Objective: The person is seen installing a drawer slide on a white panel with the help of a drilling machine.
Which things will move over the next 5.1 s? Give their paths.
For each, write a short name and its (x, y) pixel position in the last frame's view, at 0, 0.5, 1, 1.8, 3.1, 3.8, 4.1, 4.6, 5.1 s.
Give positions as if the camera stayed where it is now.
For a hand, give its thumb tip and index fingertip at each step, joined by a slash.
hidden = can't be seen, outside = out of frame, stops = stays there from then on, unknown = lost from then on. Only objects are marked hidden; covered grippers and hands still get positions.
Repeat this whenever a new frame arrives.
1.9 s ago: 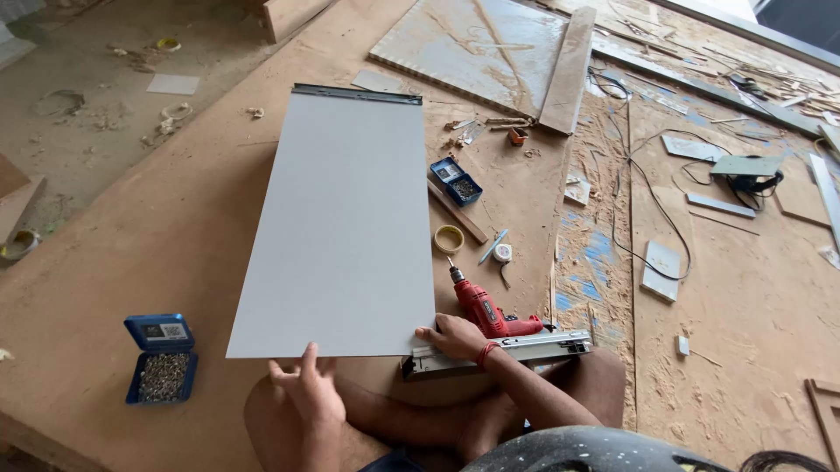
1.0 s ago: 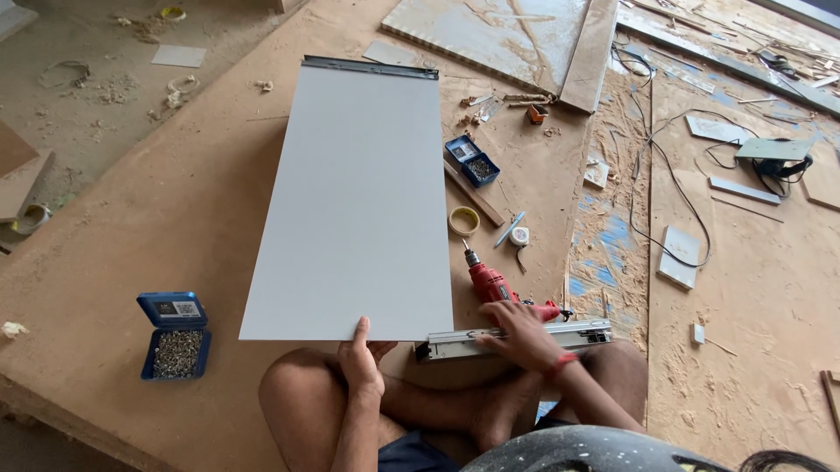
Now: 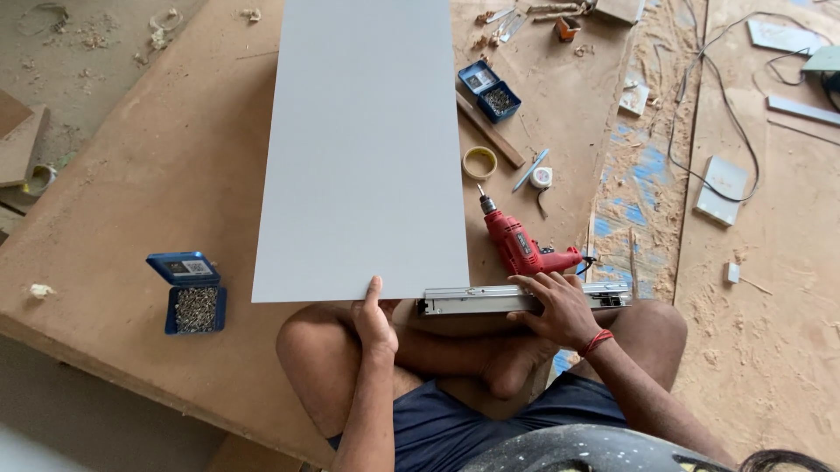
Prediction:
white rectangular panel: (364, 125) (365, 142) (372, 152) (375, 155) (369, 173) (353, 185) (355, 182) (355, 185) (368, 188)
metal drawer slide: (522, 299) (514, 296) (506, 293) (501, 289) (476, 292) (454, 285) (447, 286) (444, 291) (427, 292)
left hand: (374, 279)/(379, 271) (382, 284)/(383, 278) (387, 283)/(386, 277) (388, 283)/(385, 277) (324, 287)/(326, 283) (296, 285)/(291, 288) (298, 281)/(295, 281) (304, 287)/(297, 286) (314, 290)/(303, 286)
right hand: (510, 320)/(511, 276) (499, 320)/(502, 277) (492, 318)/(496, 273) (482, 317)/(490, 273) (457, 322)/(480, 255) (490, 304)/(490, 263) (486, 301)/(489, 261) (484, 311)/(488, 268) (467, 314)/(477, 254)

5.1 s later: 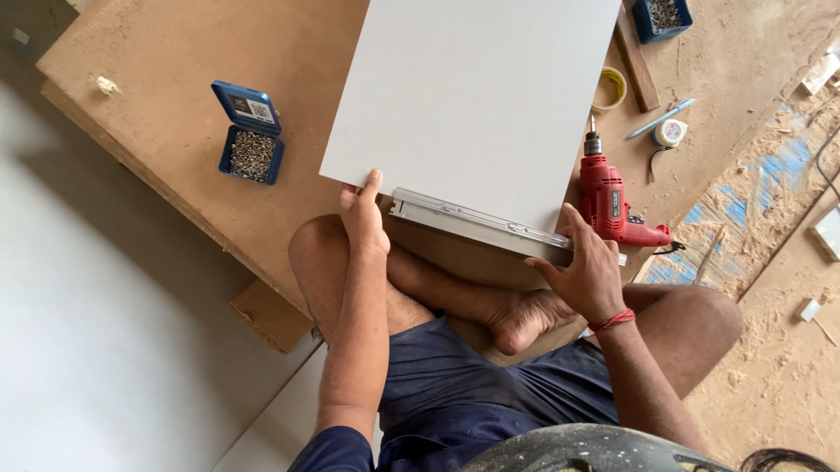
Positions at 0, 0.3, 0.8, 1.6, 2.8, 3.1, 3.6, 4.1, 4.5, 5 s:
white rectangular panel: (479, 71) (484, 77) (486, 80) (486, 88) (498, 80) (494, 79) (497, 78) (501, 74) (500, 87) (492, 85)
metal drawer slide: (503, 229) (501, 238) (495, 236) (473, 227) (467, 224) (465, 225) (466, 231) (479, 236) (490, 245) (490, 243)
left hand: (375, 172)/(363, 160) (338, 164)/(321, 155) (340, 167)/(330, 154) (358, 176)/(347, 162) (356, 176)/(349, 161) (355, 176)/(346, 162) (354, 178)/(347, 165) (368, 178)/(354, 159) (378, 168)/(356, 156) (341, 157)/(321, 150)
right hand: (528, 264)/(572, 205) (560, 285)/(594, 225) (554, 276)/(598, 227) (536, 263)/(605, 214) (579, 236)/(569, 227) (575, 234)/(564, 236) (578, 234)/(560, 242) (569, 245)/(567, 252) (578, 252)/(576, 255) (594, 246)/(578, 231)

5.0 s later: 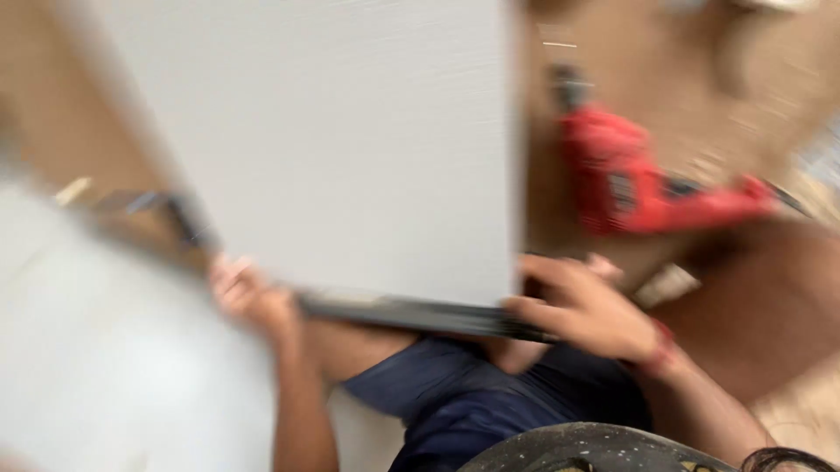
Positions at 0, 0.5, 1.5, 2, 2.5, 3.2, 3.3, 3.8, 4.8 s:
white rectangular panel: (335, 111) (367, 50) (276, 66) (168, 189) (169, 128) (228, 60) (228, 66) (241, 51) (275, 20)
metal drawer slide: (407, 312) (429, 276) (430, 256) (334, 320) (363, 289) (410, 263) (404, 263) (412, 262) (455, 261)
left hand: (236, 268)/(222, 265) (256, 255)/(273, 223) (246, 270)/(281, 229) (232, 265)/(278, 218) (239, 260)/(273, 260) (258, 263)/(293, 264) (259, 261)/(290, 251) (272, 254)/(301, 234) (275, 275)/(312, 274)
right hand: (515, 306)/(502, 276) (563, 246)/(544, 237) (590, 212)/(592, 203) unknown

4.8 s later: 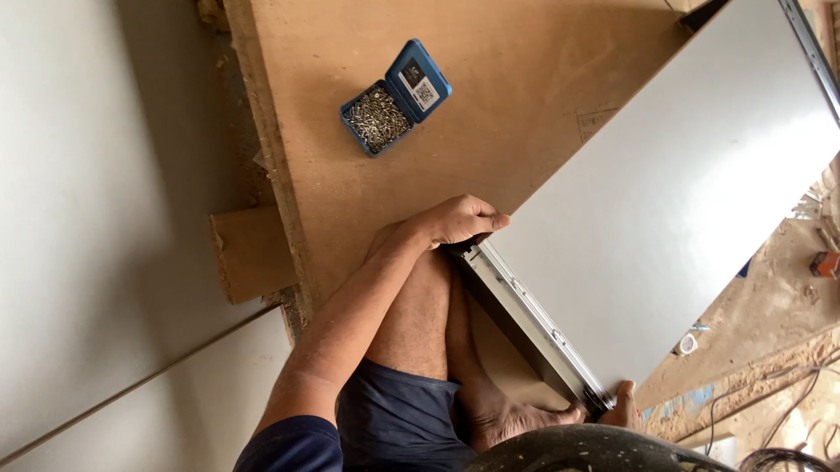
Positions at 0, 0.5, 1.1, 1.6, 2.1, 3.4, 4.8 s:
white rectangular panel: (682, 190) (665, 205) (636, 200) (626, 193) (628, 192) (627, 186) (635, 186)
metal drawer slide: (535, 324) (524, 312) (517, 289) stops
left hand: (509, 220)/(493, 239) (498, 230)/(493, 228) (489, 197)/(486, 194) (494, 183)/(465, 186) (502, 180)/(469, 173) (489, 177)/(462, 174) (480, 163)/(449, 148)
right hand: (634, 385)/(608, 396) (613, 375)/(596, 377) (588, 383)/(581, 371) (574, 374)/(579, 364) (574, 377)/(576, 364) (566, 380)/(572, 364) (579, 393)/(589, 378)

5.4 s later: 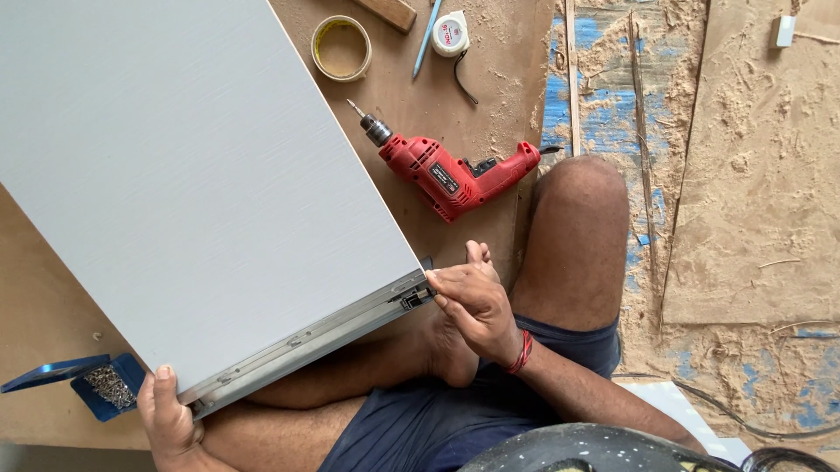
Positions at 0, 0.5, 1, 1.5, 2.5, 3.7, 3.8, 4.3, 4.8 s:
white rectangular panel: (160, 152) (167, 149) (174, 148) (179, 146) (174, 146) (176, 150) (177, 150) (182, 153) (187, 153)

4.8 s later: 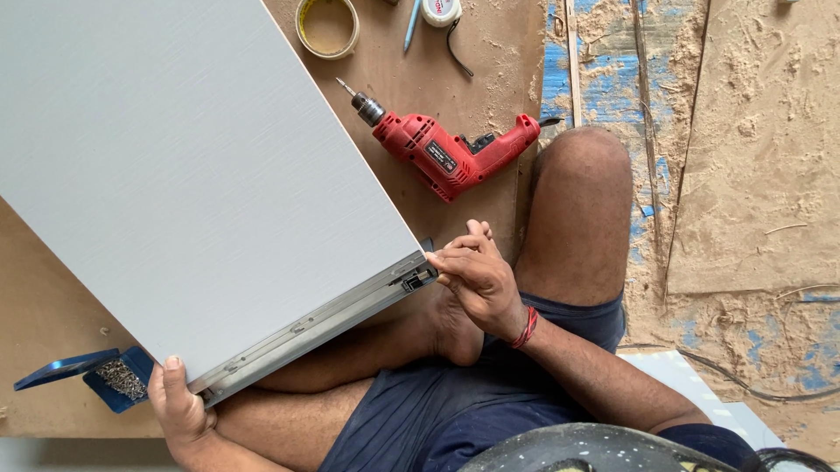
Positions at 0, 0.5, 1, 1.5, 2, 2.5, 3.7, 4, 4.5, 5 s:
white rectangular panel: (156, 139) (161, 137) (153, 141) (139, 147) (109, 133) (98, 122) (42, 200) stops
metal drawer slide: (316, 326) (318, 326) (317, 326) (313, 326) (310, 327) (300, 319) (283, 370) stops
left hand: (179, 359)/(177, 347) (177, 358)/(173, 344) (178, 359)/(172, 344) (177, 358)/(174, 342) (173, 349)/(182, 340) (172, 339)/(185, 324) (122, 392)/(118, 385) (143, 374)/(127, 378) (134, 356)/(133, 356) (126, 427)/(141, 429)
right hand: (439, 278)/(429, 258) (441, 279)/(431, 259) (441, 278)/(430, 258) (439, 274)/(430, 251) (434, 273)/(424, 250) (424, 265)/(420, 235) (450, 164)/(435, 89) (440, 157)/(427, 86) (452, 183)/(435, 124) (436, 191)/(418, 129)

